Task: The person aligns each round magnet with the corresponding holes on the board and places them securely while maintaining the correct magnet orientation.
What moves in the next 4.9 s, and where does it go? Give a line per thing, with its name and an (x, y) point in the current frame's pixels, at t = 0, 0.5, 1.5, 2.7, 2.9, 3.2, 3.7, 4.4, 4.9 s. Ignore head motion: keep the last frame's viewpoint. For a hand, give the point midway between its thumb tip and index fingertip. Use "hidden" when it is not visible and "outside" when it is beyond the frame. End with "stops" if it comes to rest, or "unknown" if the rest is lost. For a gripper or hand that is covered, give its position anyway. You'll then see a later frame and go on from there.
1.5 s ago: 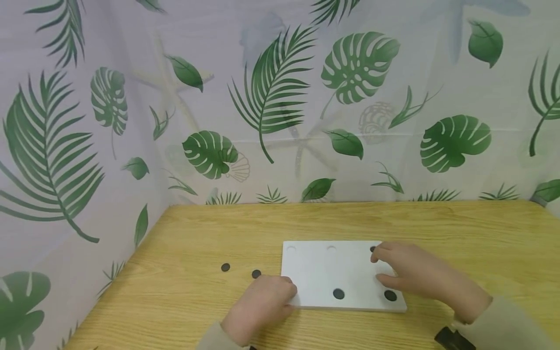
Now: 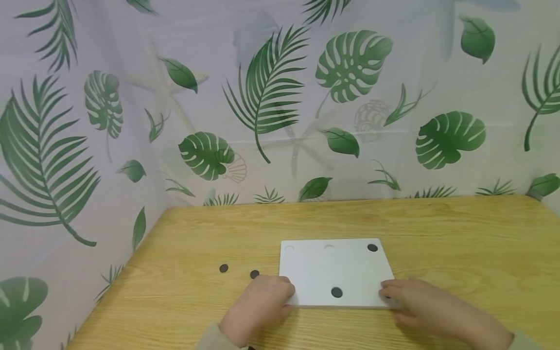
left hand: (297, 293) (297, 294) (284, 283) (283, 267) (283, 270) (280, 275) (278, 281) (278, 287) (283, 284)

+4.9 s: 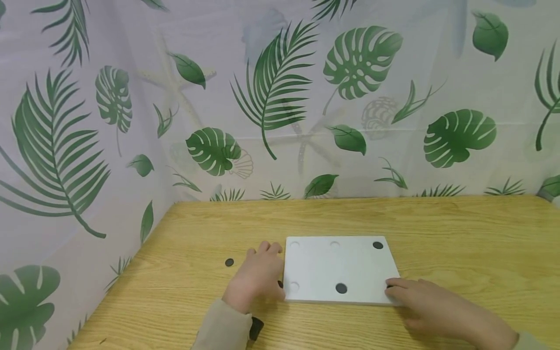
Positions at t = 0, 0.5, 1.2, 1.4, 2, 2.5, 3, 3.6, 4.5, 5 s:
round black magnet: (280, 284) (293, 281) (295, 284) stops
left hand: (288, 280) (296, 275) (297, 277) (298, 277) (299, 276) (299, 276) (299, 277) (297, 274) (279, 256) (273, 255)

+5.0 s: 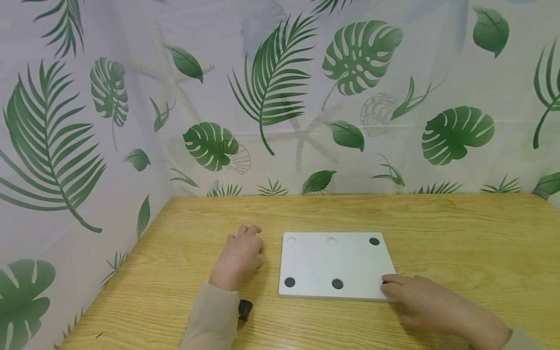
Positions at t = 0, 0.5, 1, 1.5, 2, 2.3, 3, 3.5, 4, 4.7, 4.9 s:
round black magnet: hidden (259, 262) (260, 263) (262, 264) (263, 264) (267, 257) (280, 261) (299, 247) (318, 234) hidden hidden
left hand: (270, 251) (268, 257) (265, 263) (263, 263) (270, 259) (274, 255) (284, 258) (302, 245) (322, 232) (342, 230) (342, 231)

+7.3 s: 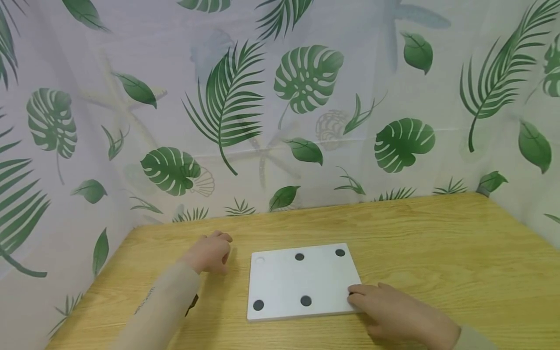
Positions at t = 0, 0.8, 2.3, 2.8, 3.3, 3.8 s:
round black magnet: hidden hidden (217, 264) (250, 256) (263, 257) hidden
left hand: (235, 258) (207, 271) (228, 259) (257, 251) (269, 252) unknown

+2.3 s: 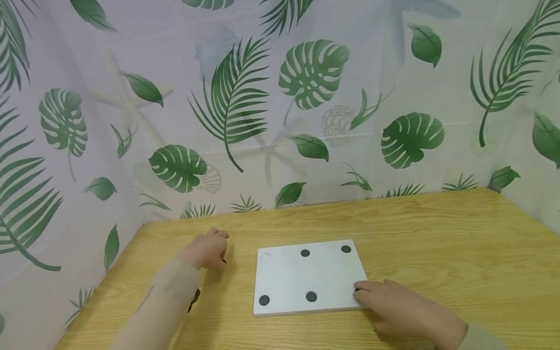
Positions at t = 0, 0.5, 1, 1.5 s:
round black magnet: (224, 261) (256, 252) (268, 254) hidden
left hand: (234, 255) (263, 248) (275, 248) unknown

